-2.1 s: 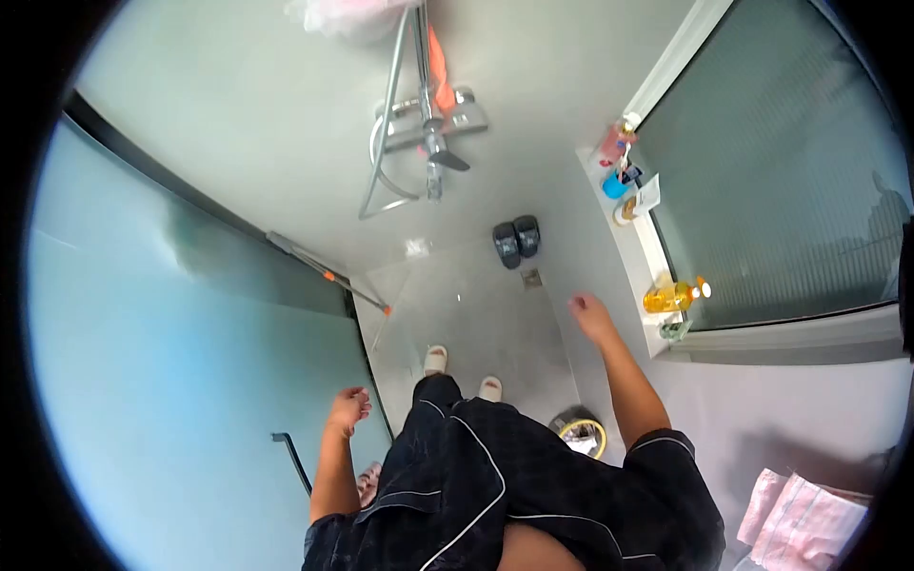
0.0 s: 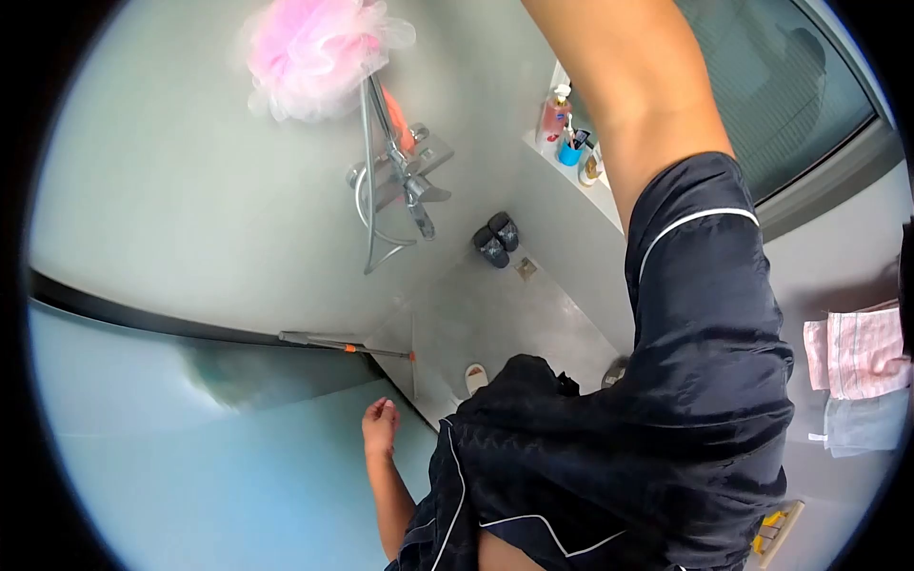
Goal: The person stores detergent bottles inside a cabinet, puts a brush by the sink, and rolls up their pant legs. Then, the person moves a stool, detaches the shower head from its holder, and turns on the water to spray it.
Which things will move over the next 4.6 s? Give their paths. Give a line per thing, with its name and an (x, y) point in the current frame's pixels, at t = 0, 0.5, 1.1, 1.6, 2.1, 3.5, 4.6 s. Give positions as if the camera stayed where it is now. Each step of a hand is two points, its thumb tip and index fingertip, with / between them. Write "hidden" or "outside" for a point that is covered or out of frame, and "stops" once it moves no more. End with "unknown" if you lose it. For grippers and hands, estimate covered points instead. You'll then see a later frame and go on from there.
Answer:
white rectangular handheld shower head: hidden hidden (394, 246) (427, 267) (406, 296) (401, 279) (402, 276)

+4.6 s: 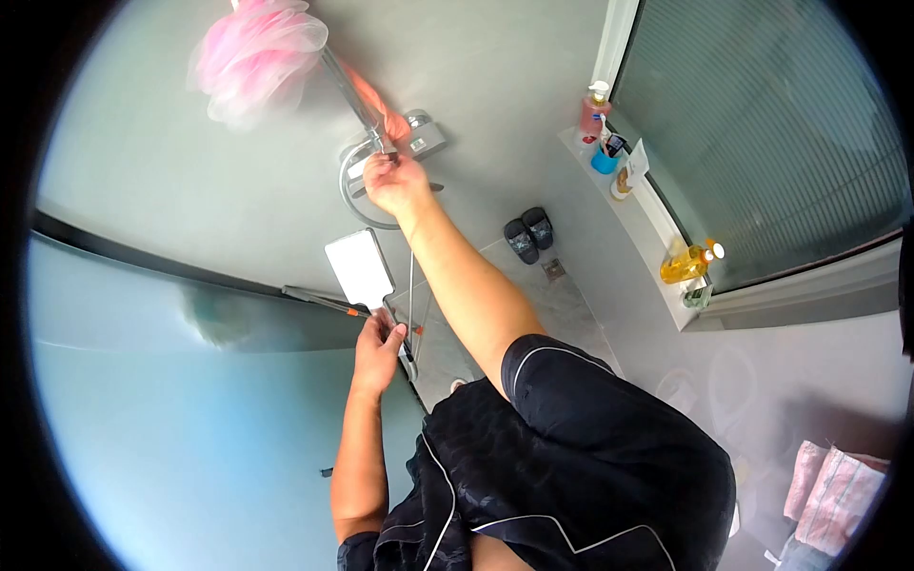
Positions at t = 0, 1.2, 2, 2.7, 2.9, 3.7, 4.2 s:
white rectangular handheld shower head: (358, 267) (361, 266) (364, 263) (382, 256) (374, 255) (365, 271) (375, 304)
left hand: (401, 326)/(397, 326) (402, 323)/(398, 323) (406, 318)/(402, 320) (409, 319)/(408, 319) (403, 320)/(402, 316) (390, 337)/(388, 336) (395, 368)/(393, 366)
right hand: (387, 146)/(385, 153) (379, 147)/(386, 145) (382, 148)/(381, 157) (414, 182)/(429, 194) (413, 181)/(429, 196) (422, 187)/(430, 180) (471, 228)/(480, 226)

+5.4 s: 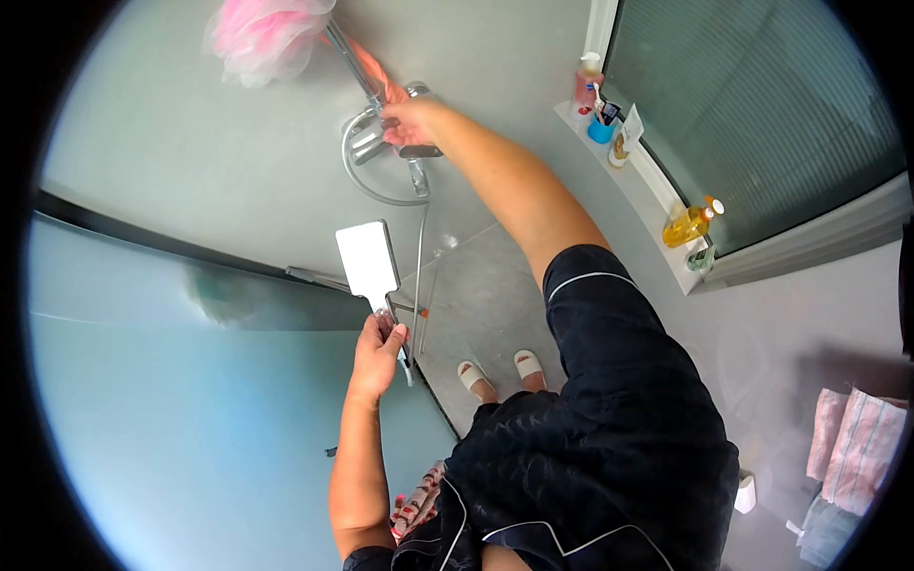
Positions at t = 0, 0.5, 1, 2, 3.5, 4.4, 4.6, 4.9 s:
white rectangular handheld shower head: (367, 258) (368, 252) (372, 249) (391, 251) (595, 328) (626, 320) (594, 309) (596, 332)
left hand: (402, 326)/(398, 322) (404, 318)/(401, 319) (408, 317)/(404, 316) (417, 320)/(417, 316) (469, 355)/(474, 345) (477, 298)/(477, 288) (457, 285)/(455, 287) (476, 283)/(477, 284)
right hand: (378, 114)/(381, 118) (381, 131)/(391, 124) (391, 124)/(399, 114) (420, 157)/(424, 155) (565, 327)/(555, 330) (595, 333)/(595, 340) (574, 336)/(584, 341) (565, 349)/(572, 358)

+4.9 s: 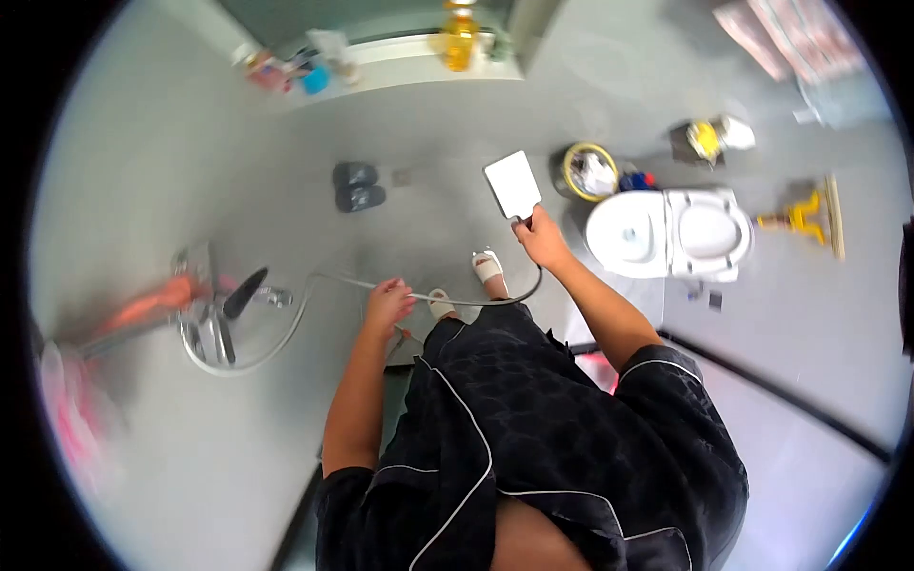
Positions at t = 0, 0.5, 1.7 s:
white rectangular handheld shower head: (513, 186) (612, 283) (715, 361)
left hand: (401, 283)/(402, 282) (452, 280)/(448, 275) (628, 309)/(624, 302)
right hand: (513, 225)/(525, 222) (580, 283)/(579, 291) (702, 357)/(695, 361)

